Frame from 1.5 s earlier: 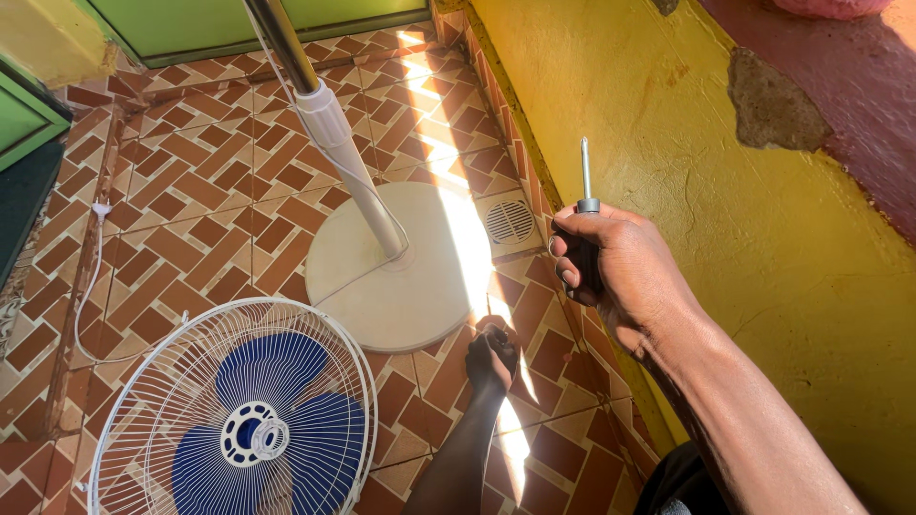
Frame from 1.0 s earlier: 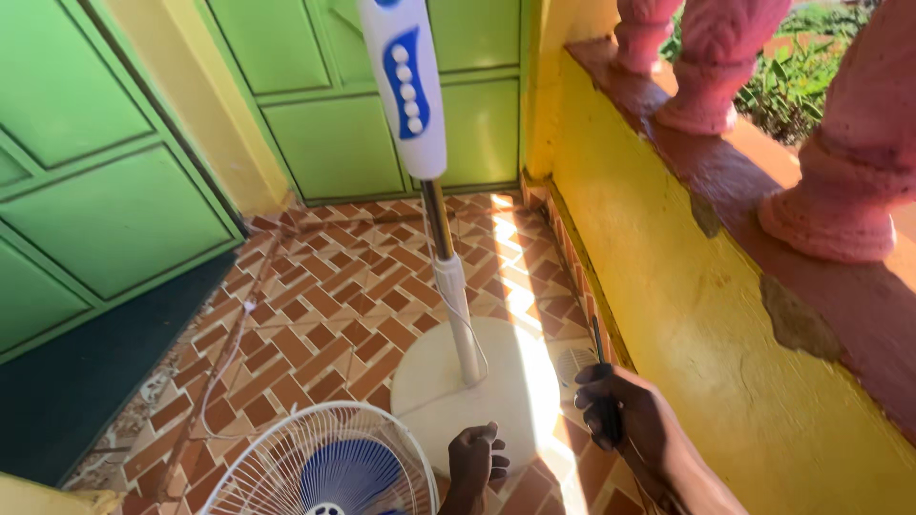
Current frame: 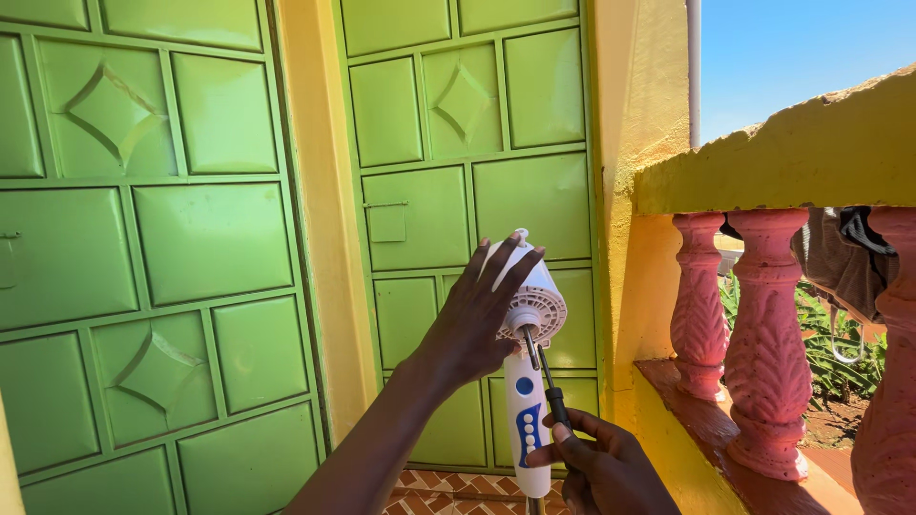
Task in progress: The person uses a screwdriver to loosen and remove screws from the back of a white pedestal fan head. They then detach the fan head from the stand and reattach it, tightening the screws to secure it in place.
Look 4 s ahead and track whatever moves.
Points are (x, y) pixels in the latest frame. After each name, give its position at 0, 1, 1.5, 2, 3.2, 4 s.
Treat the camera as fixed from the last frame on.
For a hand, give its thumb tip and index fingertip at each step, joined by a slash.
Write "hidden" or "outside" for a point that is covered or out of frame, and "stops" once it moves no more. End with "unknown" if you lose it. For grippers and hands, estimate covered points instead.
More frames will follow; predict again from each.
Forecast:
black-handled screwdriver: (555, 401) (526, 384) (534, 380) (531, 378) (524, 359) (517, 345)
left hand: (516, 348)/(536, 255) (499, 351)/(535, 270) (508, 352)/(535, 274) (507, 350)/(512, 266) (529, 332)/(527, 363) (520, 338)/(525, 364)
right hand: (558, 422)/(550, 423) (529, 403)/(513, 410) (543, 403)/(529, 409) (533, 426)/(544, 382) (518, 369)/(513, 389) (530, 374)/(520, 385)

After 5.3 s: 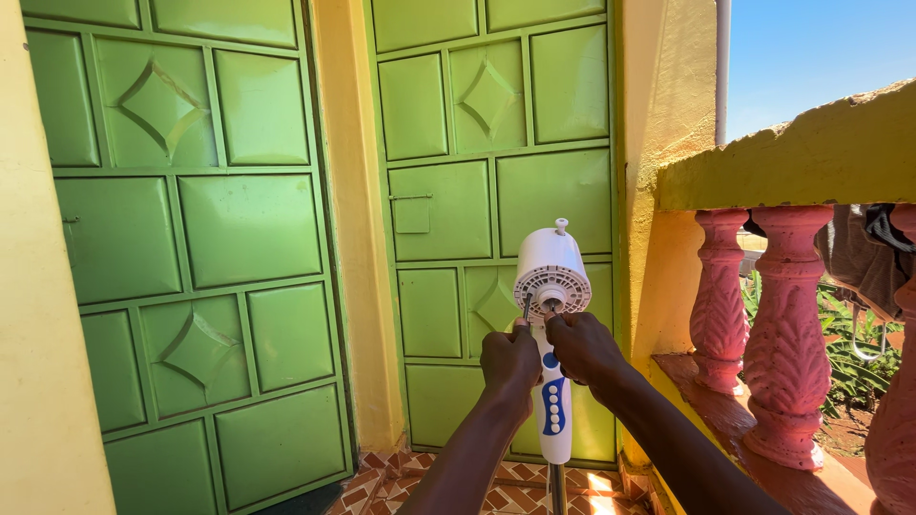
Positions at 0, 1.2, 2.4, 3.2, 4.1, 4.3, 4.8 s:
left hand: (522, 318)/(534, 347) (516, 310)/(525, 347) (531, 309)/(528, 335) (535, 315)/(533, 340) (520, 309)/(541, 340) (537, 314)/(525, 329) (534, 312)/(526, 335)

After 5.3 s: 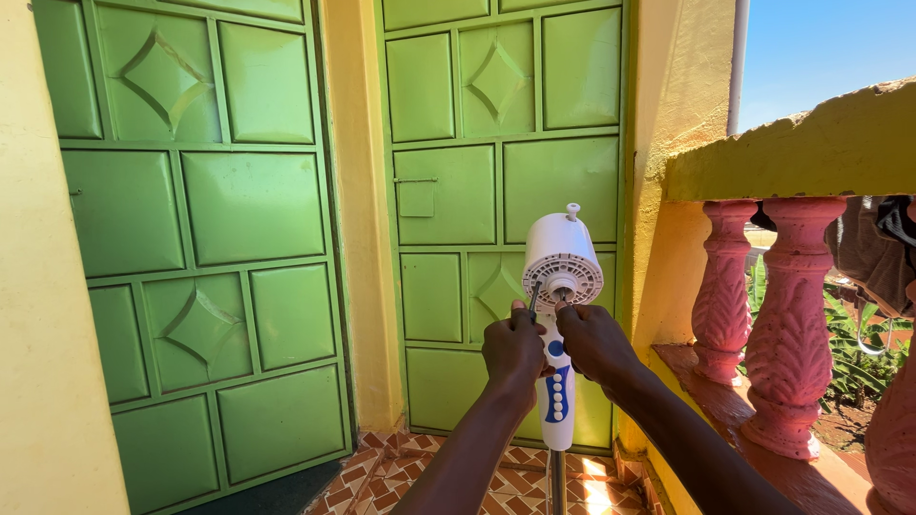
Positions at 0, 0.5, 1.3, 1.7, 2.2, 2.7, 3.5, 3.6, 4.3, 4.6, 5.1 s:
black-handled screwdriver: (532, 310) (533, 315) (539, 315) (547, 326) (559, 330) (566, 339) (598, 425) (615, 452) outside outside outside
small metal screw: hidden hidden hidden hidden hidden hidden (564, 460) (580, 489) hidden hidden hidden
left hand: (521, 305)/(541, 336) (517, 302)/(546, 335) (521, 303)/(553, 328) (537, 309)/(562, 315) (510, 300)/(576, 309) (531, 296)/(574, 289) (547, 426)/(567, 431) (562, 450)/(592, 457) outside outside outside
right hand: (560, 305)/(564, 339) (561, 306)/(566, 340) (563, 301)/(560, 339) (542, 337)/(545, 369) (572, 329)/(564, 357) (562, 350)/(567, 354) (602, 435)/(597, 440) (616, 455)/(610, 461) outside outside outside

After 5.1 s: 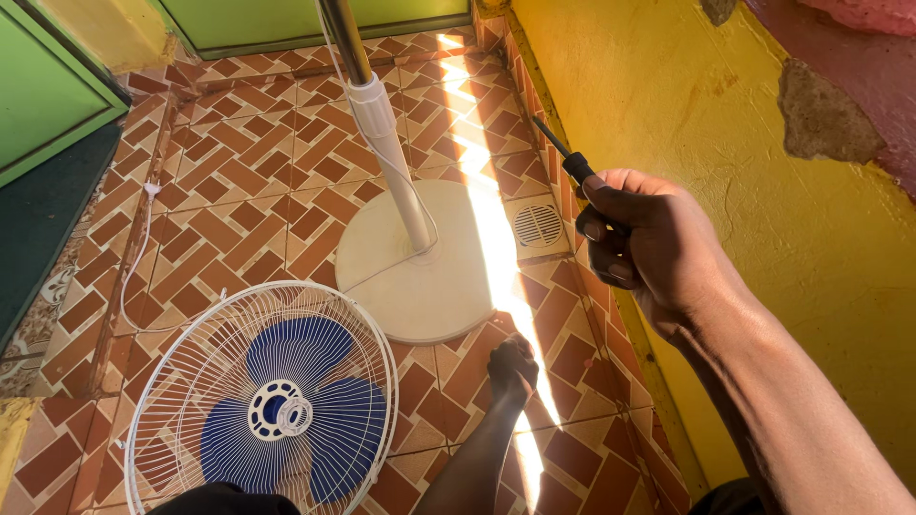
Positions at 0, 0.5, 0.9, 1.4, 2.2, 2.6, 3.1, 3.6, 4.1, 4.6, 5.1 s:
black-handled screwdriver: (582, 175) (518, 205) (443, 208) (340, 20) outside hidden outside outside outside outside outside
left hand: (525, 358)/(527, 355) (473, 297)/(479, 295) (384, 169)/(402, 172) outside unknown
right hand: (598, 185)/(592, 200) (527, 218)/(521, 222) (459, 221)/(452, 227) (333, 33)/(346, 56) outside outside outside outside outside outside outside

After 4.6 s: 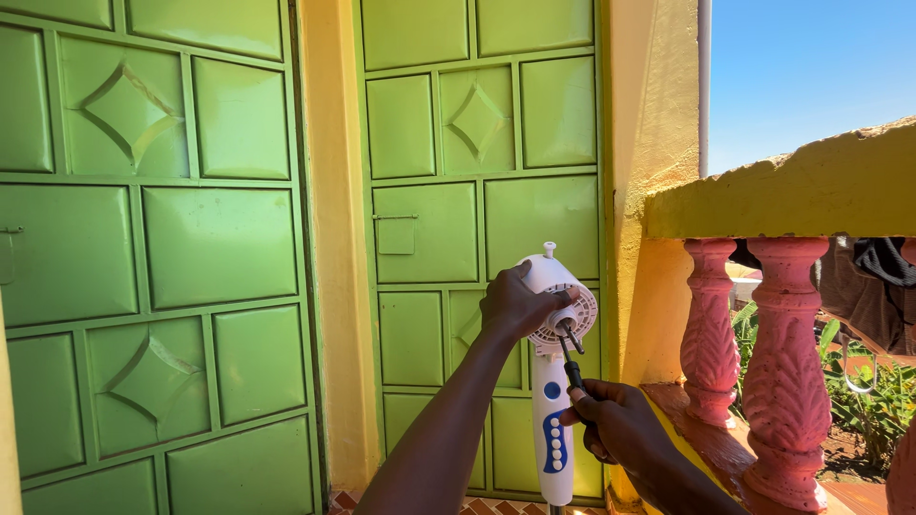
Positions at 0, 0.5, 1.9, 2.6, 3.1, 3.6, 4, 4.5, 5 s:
black-handled screwdriver: (575, 378) (580, 381) (565, 376) (564, 376) (563, 375) (554, 390) (544, 387) stops
left hand: (577, 301)/(526, 271) (574, 303)/(522, 275) (552, 344)/(576, 366) (556, 354)/(576, 378) (580, 281)/(533, 242) (559, 340)/(533, 262) (566, 333)/(535, 263) (559, 332)/(537, 264) (559, 330)/(534, 263)
right hand: (576, 391)/(566, 405) (597, 389)/(575, 400) (572, 386)/(561, 412) (575, 386)/(556, 399) (554, 398)/(560, 414) (566, 397)/(548, 404) (534, 399)/(529, 416) (541, 396)/(530, 412) (545, 402)/(532, 416)

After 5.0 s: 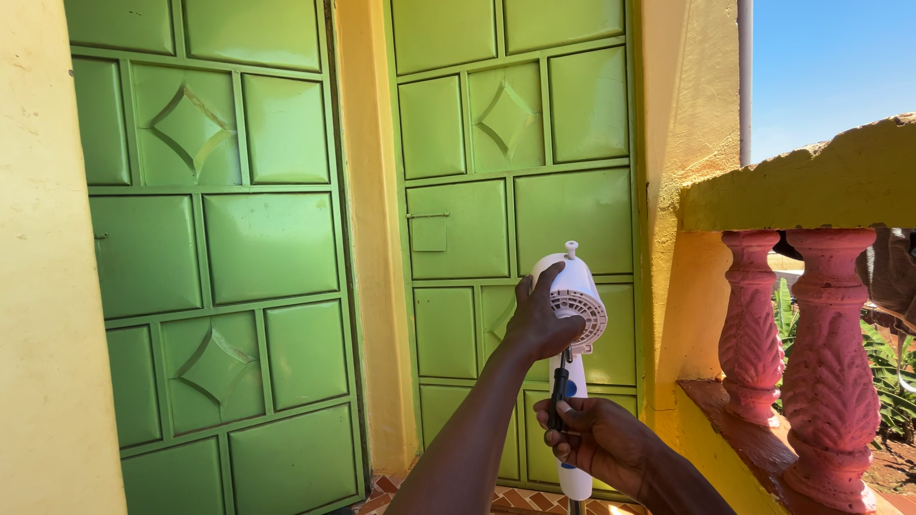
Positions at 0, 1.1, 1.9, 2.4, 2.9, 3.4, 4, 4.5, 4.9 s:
black-handled screwdriver: (558, 388) (579, 389) (567, 391) (572, 389) (575, 388) (584, 381) (580, 383) (585, 374) (601, 383)
left hand: (578, 328)/(555, 262) (573, 334)/(554, 267) (567, 335)/(551, 268) (568, 336)/(553, 269) (569, 337)/(554, 269) (565, 324)/(515, 285) (517, 314)/(570, 338) (517, 308)/(577, 322) (517, 312)/(587, 330)
right hand: (563, 398)/(550, 411) (571, 397)/(563, 401) (569, 384)/(553, 391) (569, 381)/(557, 390) (567, 376)/(563, 390) (578, 368)/(569, 381) (582, 370)/(571, 386) (593, 372)/(581, 384) (607, 381)/(596, 389)

